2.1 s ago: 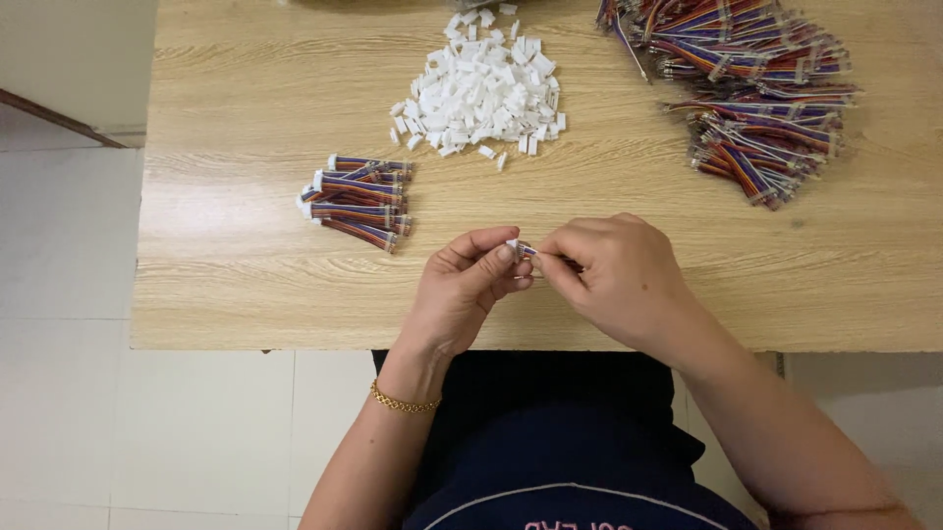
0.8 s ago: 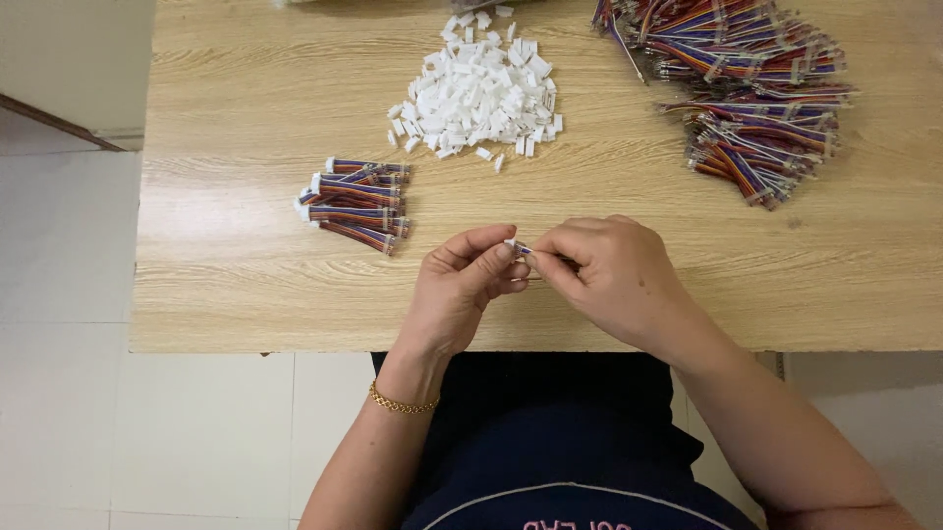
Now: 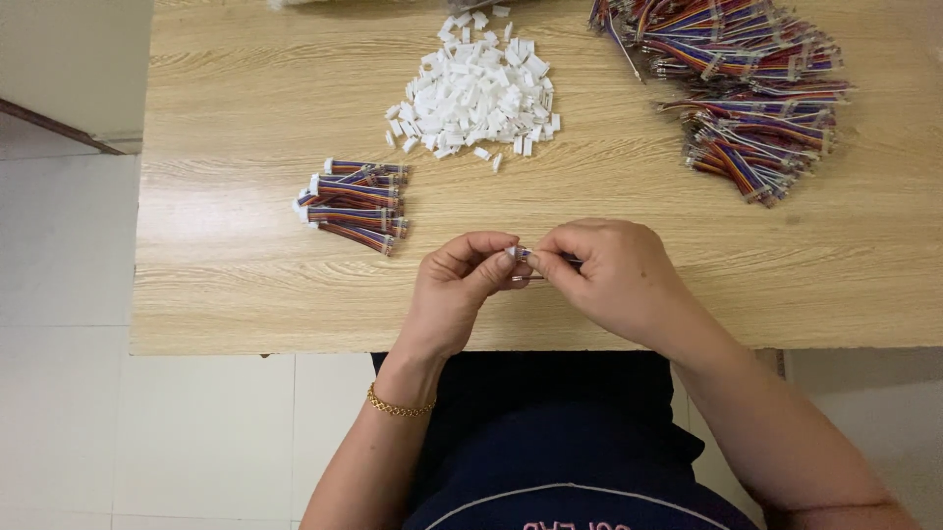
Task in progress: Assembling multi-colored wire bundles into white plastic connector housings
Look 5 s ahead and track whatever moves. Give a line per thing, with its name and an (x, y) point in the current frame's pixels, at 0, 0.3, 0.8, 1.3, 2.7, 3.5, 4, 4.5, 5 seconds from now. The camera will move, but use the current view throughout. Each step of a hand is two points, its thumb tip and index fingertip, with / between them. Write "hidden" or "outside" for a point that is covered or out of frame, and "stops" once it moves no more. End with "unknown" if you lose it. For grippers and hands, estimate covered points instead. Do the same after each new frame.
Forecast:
multi-colored wire bundle with white connector: (539, 258) (538, 259) (537, 254) (536, 251) (533, 224) (528, 220) (534, 236) stops
left hand: (511, 256)/(513, 241) (513, 256)/(515, 242) (512, 254)/(514, 237) (514, 248)/(513, 236) (510, 235)/(515, 239) (511, 233)/(514, 231) (502, 228)/(507, 212) (500, 231)/(512, 220) (500, 230)/(512, 219)
right hand: (541, 257)/(546, 268) (539, 256)/(542, 264) (535, 250)/(545, 262) (538, 250)/(551, 265) (532, 220)/(528, 230) (525, 234)/(522, 239) (526, 248)/(530, 254) (530, 247)/(537, 253) (533, 248)/(544, 254)

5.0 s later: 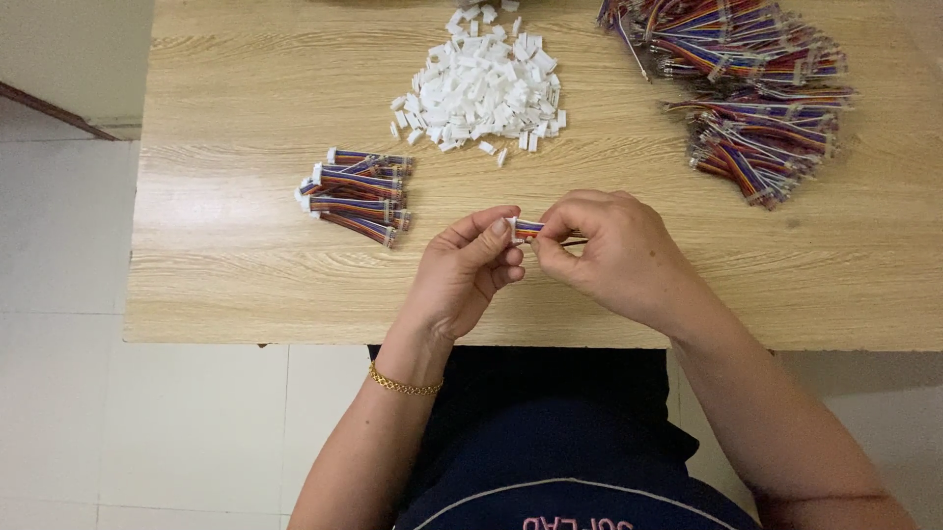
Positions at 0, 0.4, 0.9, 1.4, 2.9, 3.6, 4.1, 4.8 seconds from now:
multi-colored wire bundle with white connector: (541, 231) (540, 232) (537, 229) (536, 229) (422, 179) (316, 155) hidden hidden
left hand: (504, 224)/(516, 214) (501, 223)/(513, 215) (497, 222)/(505, 211) (498, 222)/(505, 212) (385, 184)/(383, 168) (354, 187)/(337, 171) (367, 183)/(344, 148) (514, 263)/(523, 232)
right hand: (538, 242)/(549, 249) (537, 239)/(546, 247) (529, 235)/(541, 247) (529, 231)/(541, 247) (534, 207)/(529, 170) (695, 203)/(695, 183) (760, 182)/(788, 175) (818, 127)/(845, 126)

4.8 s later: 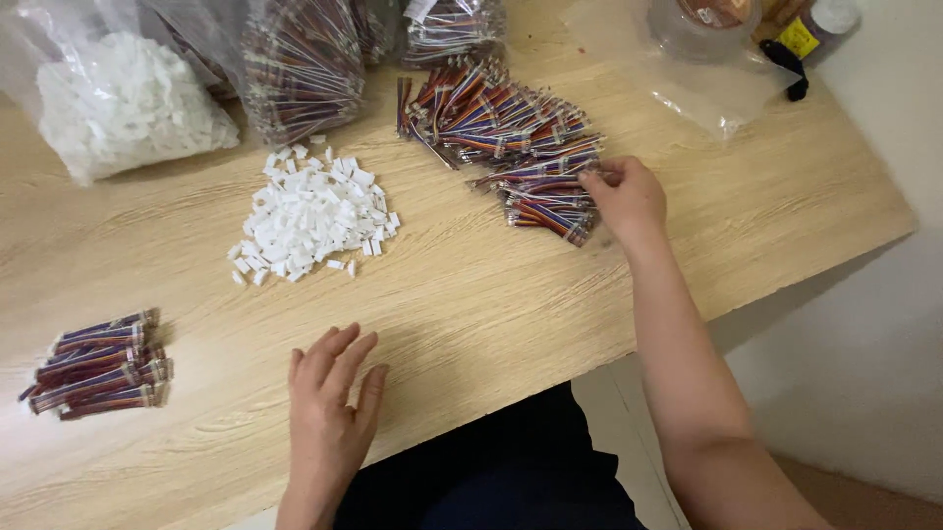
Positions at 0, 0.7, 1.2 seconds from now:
multi-colored wire bundle: (557, 180) (442, 301) (403, 316)
left hand: (380, 371)/(376, 341) (420, 326)/(409, 293) (403, 334)/(409, 333)
right hand: (581, 175)/(600, 167) (459, 278)/(464, 255) (407, 308)/(405, 279)

